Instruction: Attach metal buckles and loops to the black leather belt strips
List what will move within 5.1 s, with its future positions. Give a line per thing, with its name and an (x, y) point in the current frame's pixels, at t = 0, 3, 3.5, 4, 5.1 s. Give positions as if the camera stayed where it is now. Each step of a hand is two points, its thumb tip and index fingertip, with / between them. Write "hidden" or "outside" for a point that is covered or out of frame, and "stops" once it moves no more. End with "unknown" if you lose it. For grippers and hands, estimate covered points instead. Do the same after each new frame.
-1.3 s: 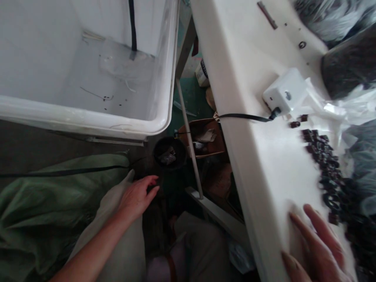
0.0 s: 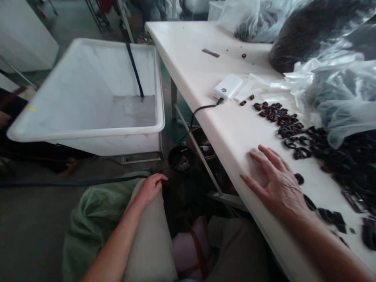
right hand: (244, 173)/(249, 153) (245, 177)/(249, 165) unknown

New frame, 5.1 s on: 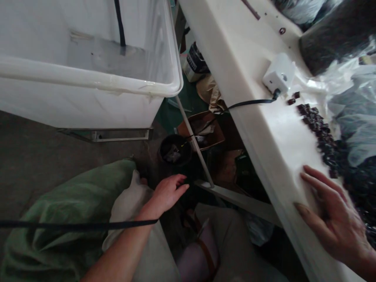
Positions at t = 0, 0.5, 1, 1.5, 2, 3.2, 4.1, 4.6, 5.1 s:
left hand: (188, 185)/(188, 179) (190, 189)/(190, 182) (192, 189)/(192, 183) (187, 173)/(187, 171) (170, 161)/(173, 159) (145, 155)/(146, 151) unknown

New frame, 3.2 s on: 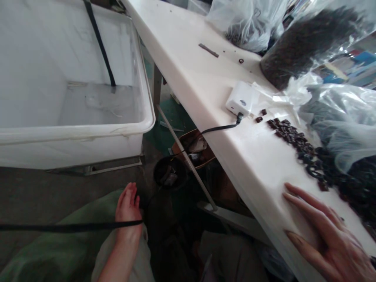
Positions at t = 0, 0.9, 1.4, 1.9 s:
right hand: (290, 229)/(284, 194) (296, 242)/(298, 206) outside unknown

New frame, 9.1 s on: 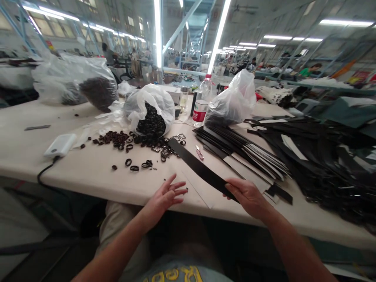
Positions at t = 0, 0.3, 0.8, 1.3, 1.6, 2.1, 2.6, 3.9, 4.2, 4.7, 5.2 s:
black leather belt strip: (201, 168) (193, 184) (197, 183) (202, 177) (204, 177) (207, 178) (206, 180) (207, 178) (211, 177) (209, 185) (199, 186)
small black belt loop: (134, 168) (134, 168) (134, 168) (134, 168) (134, 168) (134, 168) (133, 166) (162, 176) (166, 169) hidden hidden
left hand: (173, 188)/(177, 174) (163, 160)/(167, 161) (159, 172)/(155, 164) (157, 175)/(150, 165) (163, 180)/(162, 172) (164, 182)/(164, 182) (135, 169)/(135, 166) (159, 166)/(160, 171) (161, 165)/(164, 164) (161, 166)/(164, 162) (162, 168)/(163, 169)
right hand: (225, 184)/(223, 192) (220, 194)/(223, 204) (198, 165)/(196, 159) (162, 183)/(162, 175) (163, 180)/(166, 180) (165, 183)/(167, 183) (166, 185)/(169, 187) (167, 179)/(167, 179) (170, 172)/(171, 173) (172, 171)/(168, 160) (170, 174)/(167, 168)

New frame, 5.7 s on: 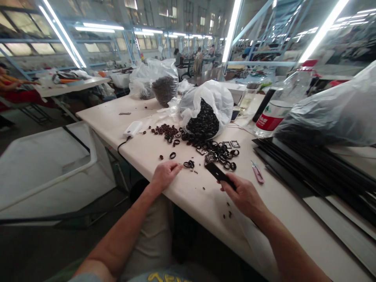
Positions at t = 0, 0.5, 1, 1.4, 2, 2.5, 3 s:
black leather belt strip: (254, 208) (267, 214) (289, 229) (286, 228) (285, 225) (284, 224) (281, 228)
left hand: (183, 166)/(181, 173) (174, 149)/(176, 144) (210, 162)/(209, 158) (209, 161)/(208, 162) (211, 162)/(212, 159) (212, 162)/(214, 159) (216, 156)/(214, 159)
right hand: (222, 182)/(222, 186) (234, 170)/(234, 178) (242, 167)/(241, 174) (238, 167)/(237, 174) (236, 169)/(234, 174) (235, 168)/(233, 174) (234, 171)/(232, 176)

